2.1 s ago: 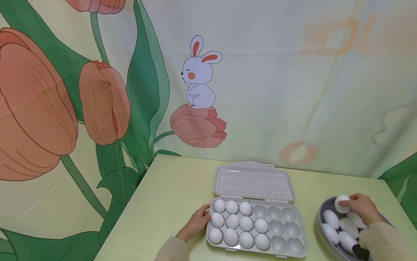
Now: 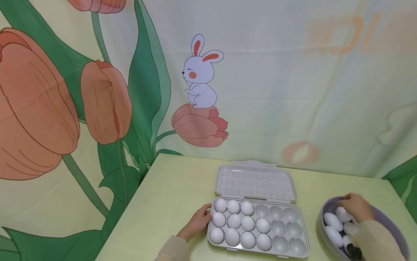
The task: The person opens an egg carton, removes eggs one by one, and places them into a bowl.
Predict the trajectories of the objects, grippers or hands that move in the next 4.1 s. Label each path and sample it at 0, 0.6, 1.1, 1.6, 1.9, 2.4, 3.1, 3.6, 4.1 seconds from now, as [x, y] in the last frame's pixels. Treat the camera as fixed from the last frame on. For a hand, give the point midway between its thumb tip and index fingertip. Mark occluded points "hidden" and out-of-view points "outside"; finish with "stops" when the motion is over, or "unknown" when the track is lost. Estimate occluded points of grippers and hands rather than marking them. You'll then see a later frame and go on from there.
white egg: [263, 225] [263, 225] [263, 225] [262, 225] [261, 225] [260, 225] [268, 215] [285, 206] [315, 203]
right hand: [321, 193] [285, 187] [258, 204] [249, 211] [248, 215] [249, 215] [255, 205] [269, 195] [296, 193]

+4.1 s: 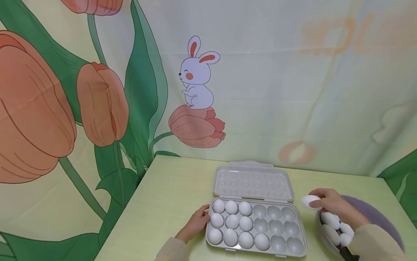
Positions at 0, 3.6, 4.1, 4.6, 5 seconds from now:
white egg: [311, 202] hidden hidden [364, 249] [364, 249]

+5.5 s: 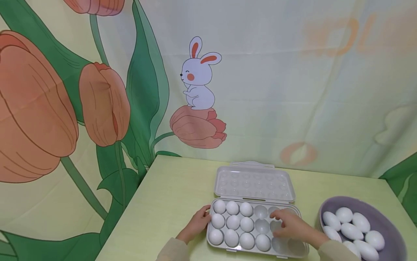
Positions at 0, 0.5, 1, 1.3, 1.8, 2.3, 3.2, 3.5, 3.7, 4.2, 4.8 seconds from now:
white egg: [263, 243] [262, 242] [261, 242] [261, 238] [271, 218] [299, 201] [348, 202] [359, 207] [364, 211] [368, 215] [372, 216]
right hand: [260, 215] [250, 227] [249, 230] [249, 226] [256, 209] [280, 192] [327, 192] [336, 198] [342, 201] [346, 205] [351, 205]

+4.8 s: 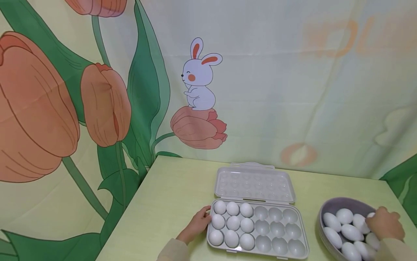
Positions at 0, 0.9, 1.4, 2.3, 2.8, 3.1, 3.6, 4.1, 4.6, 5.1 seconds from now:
white egg: [372, 217] [370, 217] [368, 218] hidden hidden hidden hidden [365, 224] stops

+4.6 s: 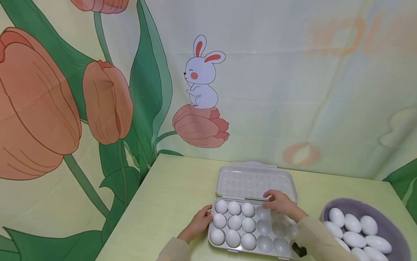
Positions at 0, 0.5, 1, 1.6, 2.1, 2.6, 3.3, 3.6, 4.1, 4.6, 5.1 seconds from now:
white egg: [248, 210] [247, 209] [247, 209] [247, 208] [252, 200] [274, 191] [333, 190] [348, 198] [355, 205] [357, 208] [357, 210]
right hand: [252, 193] [239, 197] [236, 199] [237, 197] [241, 192] [260, 183] [313, 180] [328, 186] [335, 193] [336, 197] [336, 200]

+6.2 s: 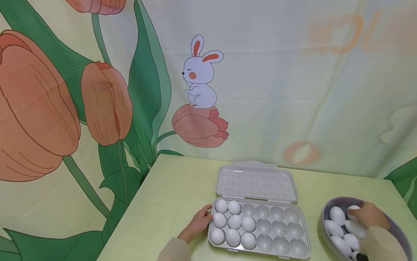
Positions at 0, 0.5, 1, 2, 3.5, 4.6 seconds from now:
white egg: [249, 224] [249, 224] [249, 224] [248, 224] [283, 199] [345, 211]
right hand: [333, 200] [325, 182] [289, 178] [242, 211] [269, 191] [322, 200]

